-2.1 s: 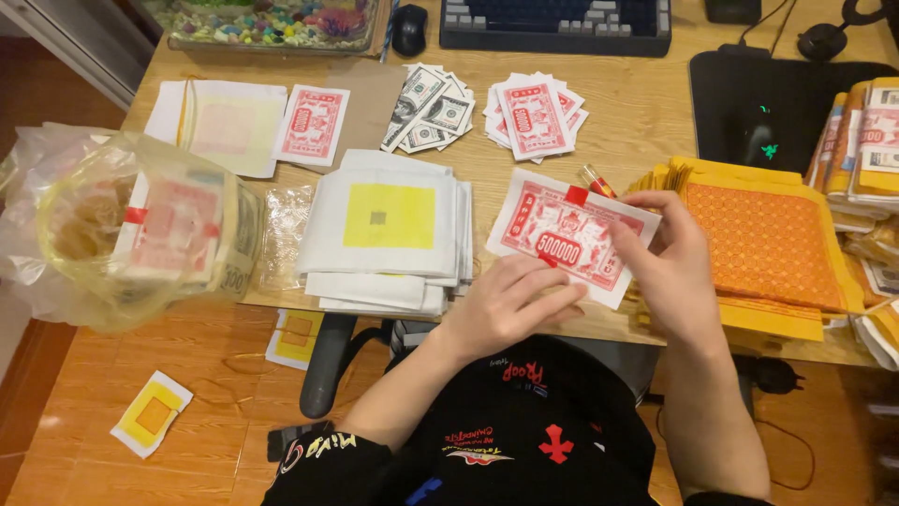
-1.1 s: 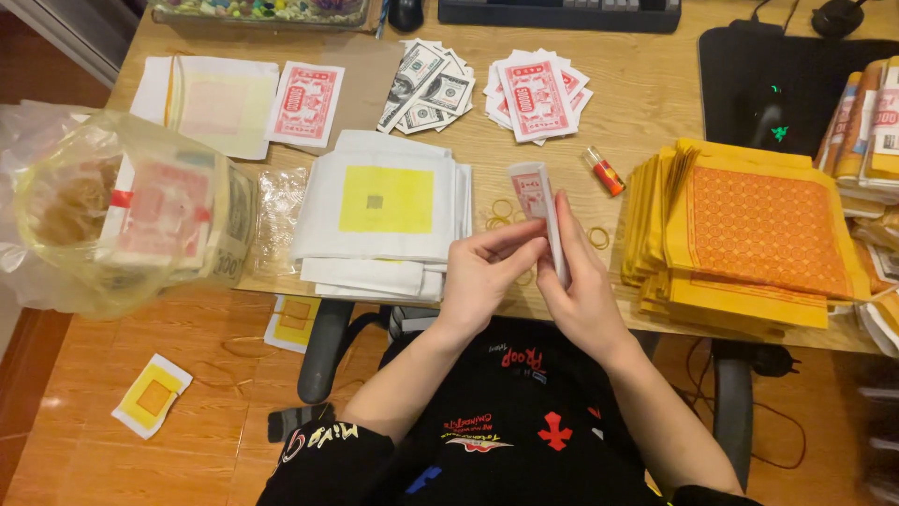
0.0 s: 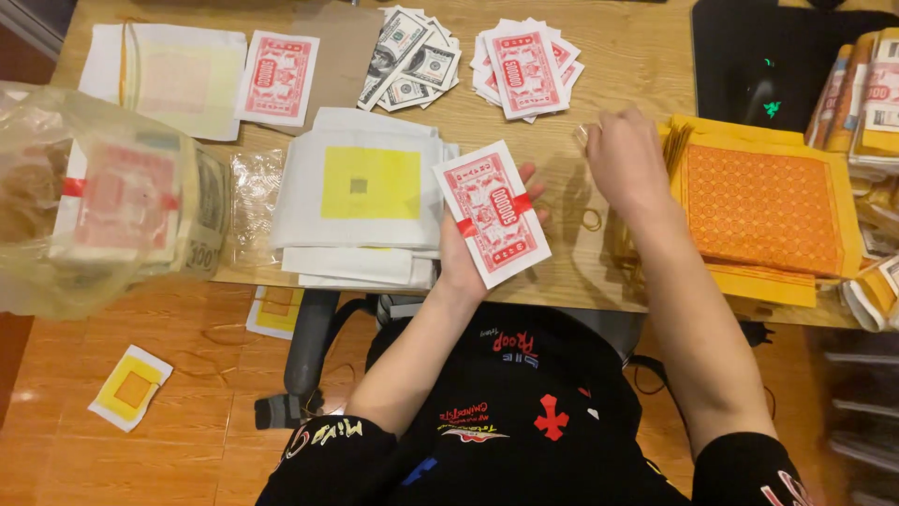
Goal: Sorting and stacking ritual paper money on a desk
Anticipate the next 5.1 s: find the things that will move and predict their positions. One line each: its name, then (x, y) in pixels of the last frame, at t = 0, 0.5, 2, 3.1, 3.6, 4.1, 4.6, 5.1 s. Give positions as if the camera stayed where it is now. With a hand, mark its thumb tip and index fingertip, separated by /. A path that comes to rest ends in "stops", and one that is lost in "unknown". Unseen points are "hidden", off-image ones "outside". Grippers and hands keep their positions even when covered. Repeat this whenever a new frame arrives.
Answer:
stack of red ritual notes with red band: (493, 214) (482, 219) (497, 239) (510, 246) (511, 237) (500, 239) (502, 255) (496, 242)
small red tube with clear end: (583, 139) (577, 127) (516, 283) (520, 244) (502, 249) (500, 255) (493, 283) (489, 279)
left hand: (450, 181)/(507, 159) (454, 183)/(507, 163) (480, 193)/(537, 177) (475, 189)/(537, 168) (459, 190)/(501, 154) (478, 194)/(521, 173) (475, 198)/(504, 175) (451, 204)/(465, 144)
right hand: (592, 128)/(600, 130) (564, 141)/(564, 134) (533, 267)/(518, 259) (541, 250)/(522, 222) (508, 257)/(505, 245) (498, 264)/(501, 231) (509, 273)/(491, 261) (501, 260)/(500, 238)

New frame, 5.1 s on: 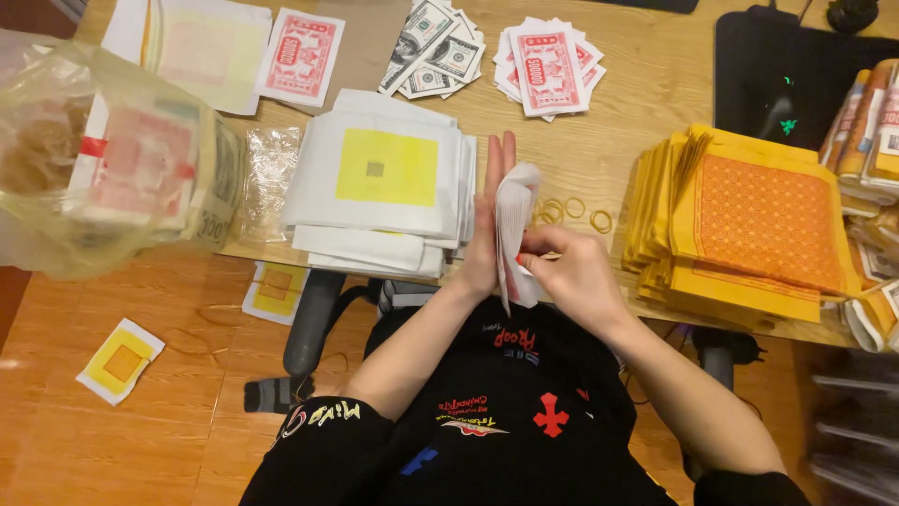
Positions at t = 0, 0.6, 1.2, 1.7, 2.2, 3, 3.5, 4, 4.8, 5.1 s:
stack of red ritual notes with red band: (515, 236) (508, 239) (495, 228) (514, 247) (505, 238) (530, 227) (514, 216) (526, 234) (521, 227) (521, 223)
small red tube with clear end: (508, 270) (503, 266) (508, 238) (510, 261) (526, 239) (533, 247) (519, 243) (519, 275) hidden hidden
left hand: (475, 194)/(491, 136) (473, 182)/(519, 156) (455, 181)/(496, 140) (471, 187)/(518, 158) (512, 189)/(547, 167) (498, 197)/(546, 202) (453, 191)/(545, 188) (460, 183)/(549, 202) (465, 178)/(553, 192) (470, 184)/(553, 189)
right hand: (515, 255)/(516, 234) (521, 260)/(506, 250) (498, 249)/(508, 227) (532, 258)/(520, 248) (527, 251)/(532, 226) (539, 255)/(534, 234) (520, 254)/(525, 240) (528, 268)/(523, 261) (542, 250)/(539, 244) (533, 253)/(526, 246)

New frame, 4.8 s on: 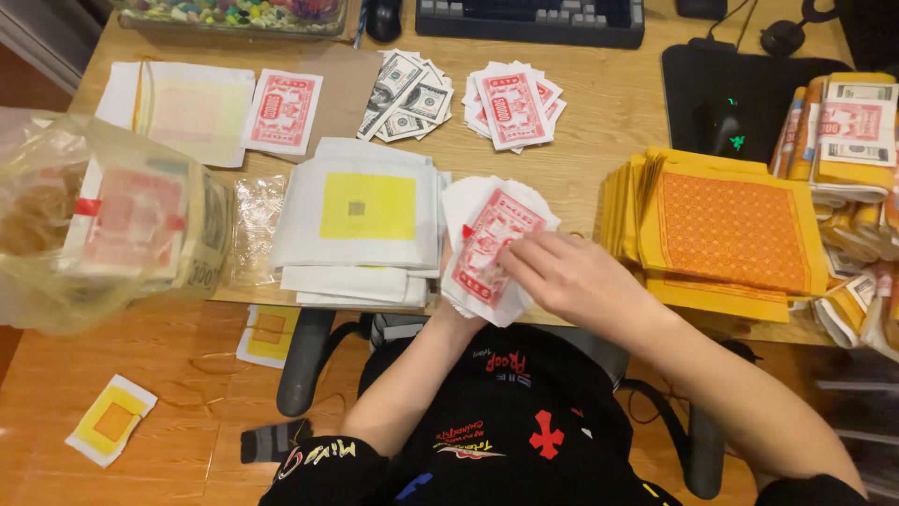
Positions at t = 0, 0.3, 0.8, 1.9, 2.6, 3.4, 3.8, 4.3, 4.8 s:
stack of red ritual notes with red band: (494, 249) (497, 246) (499, 249) (483, 239) (482, 241) (464, 233) (482, 240) (485, 234) (503, 231)
small red tube with clear end: hidden hidden (497, 262) (475, 266) (473, 256) (480, 246) (483, 249) (486, 254) (493, 244)
left hand: (439, 208)/(521, 215) (446, 213)/(524, 212) (440, 211)/(523, 210) (425, 208)/(507, 202) (421, 205)/(503, 198) (419, 220)/(489, 213) (445, 214)/(494, 205) (433, 212)/(508, 213) (471, 223)/(499, 210)
right hand: (514, 269)/(511, 263) (510, 273)/(503, 267) (519, 274)/(514, 262) (497, 265)/(486, 264) (481, 271)/(480, 250) (476, 265)/(480, 247) (501, 264)/(489, 260) (485, 270)/(492, 252) (489, 262)/(495, 239)

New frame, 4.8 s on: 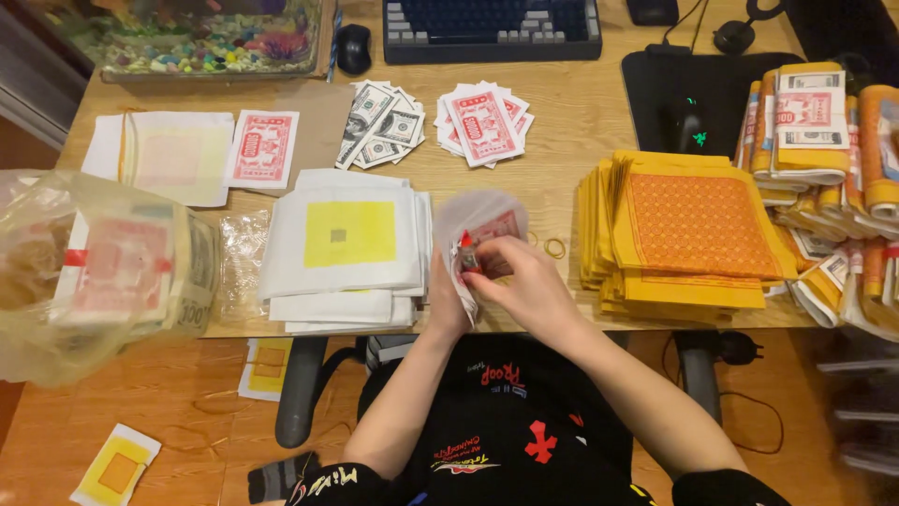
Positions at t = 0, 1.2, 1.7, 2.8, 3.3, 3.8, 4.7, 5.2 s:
stack of red ritual notes with red band: (478, 246) (465, 201) (533, 231) (557, 232) (552, 235) (544, 243) stops
small red tube with clear end: (469, 259) (522, 244) hidden hidden hidden hidden hidden hidden
left hand: (446, 241)/(472, 226) (450, 226)/(436, 212) (509, 254)/(496, 237) (469, 209)/(476, 200) (478, 217)/(478, 214) (482, 230)/(488, 239) (479, 239)/(469, 230) (479, 237)/(485, 223)
right hand: (468, 277)/(471, 254) (527, 247)/(529, 227) (522, 247)/(531, 224) (555, 247)/(563, 218) (551, 248)/(556, 218) (542, 248)/(535, 232) stops

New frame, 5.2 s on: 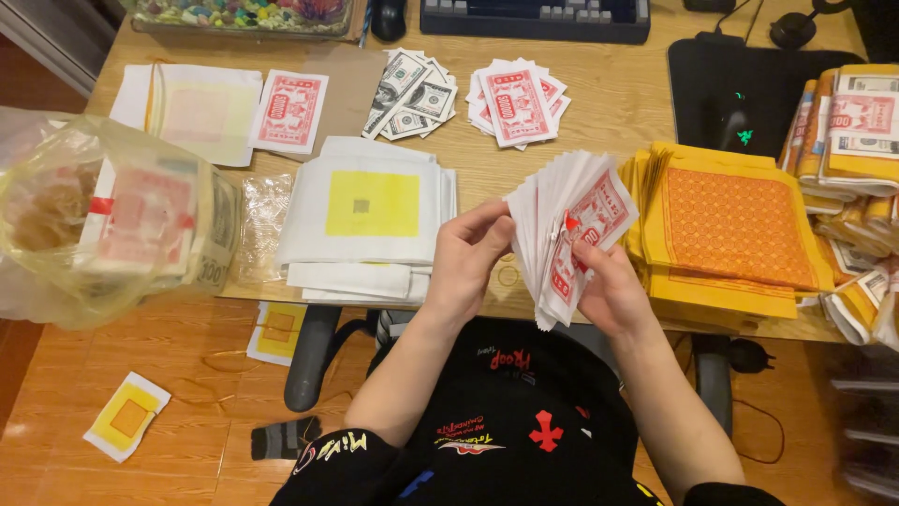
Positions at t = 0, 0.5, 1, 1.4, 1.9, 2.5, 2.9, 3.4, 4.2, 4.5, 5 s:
stack of red ritual notes with red band: (569, 233) (568, 234) (568, 232) (568, 232) (567, 232) (566, 235) (566, 236) (578, 239) (544, 263) (526, 261) (522, 264)
thin batch of unbanded red ritual notes: hidden hidden hidden hidden hidden hidden hidden (531, 197) (709, 185) (663, 164) (528, 147)
left hand: (510, 218)/(517, 205) (509, 215)/(514, 209) (501, 211)/(493, 200) (495, 204)/(505, 204) (494, 209)/(504, 199) (504, 210)/(508, 209) (507, 214)/(500, 194) (552, 259)/(543, 254) (524, 262)/(523, 216) (504, 253)/(501, 194) (505, 169)/(480, 114)
right hand: (575, 235)/(566, 223) (572, 235)/(563, 224) (575, 233)/(568, 217) (575, 234)/(566, 220) (572, 233)/(565, 216) (571, 238)/(562, 225) (570, 239)/(561, 223) (560, 250)/(564, 224) (724, 198)/(740, 178) (683, 173)/(692, 152) (542, 160)/(546, 134)

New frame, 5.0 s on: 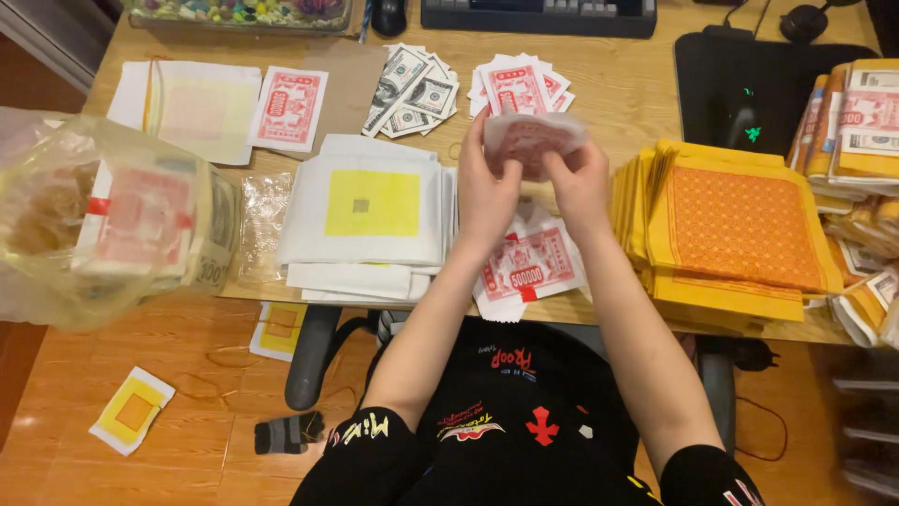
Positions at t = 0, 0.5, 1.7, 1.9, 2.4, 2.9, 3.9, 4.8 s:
stack of red ritual notes with red band: (528, 266) (528, 266) (528, 266) (527, 261) (524, 264) (543, 258) (604, 229) (595, 236)
thin batch of unbanded red ritual notes: (532, 143) (506, 142) (523, 99) stops
left hand: (508, 166)/(483, 110) (497, 151)/(485, 135) (522, 298)/(512, 292) (522, 297)/(514, 285) (526, 309)/(517, 288) (513, 262)/(494, 204) (535, 217)/(540, 207) (534, 210)/(543, 205)
right hand: (547, 157)/(551, 129) (525, 155)/(530, 121) (525, 154)/(512, 142) (512, 232)/(509, 186) (517, 258)/(543, 244) (559, 266)/(555, 251) (605, 230)/(608, 213) (593, 239)/(594, 222)

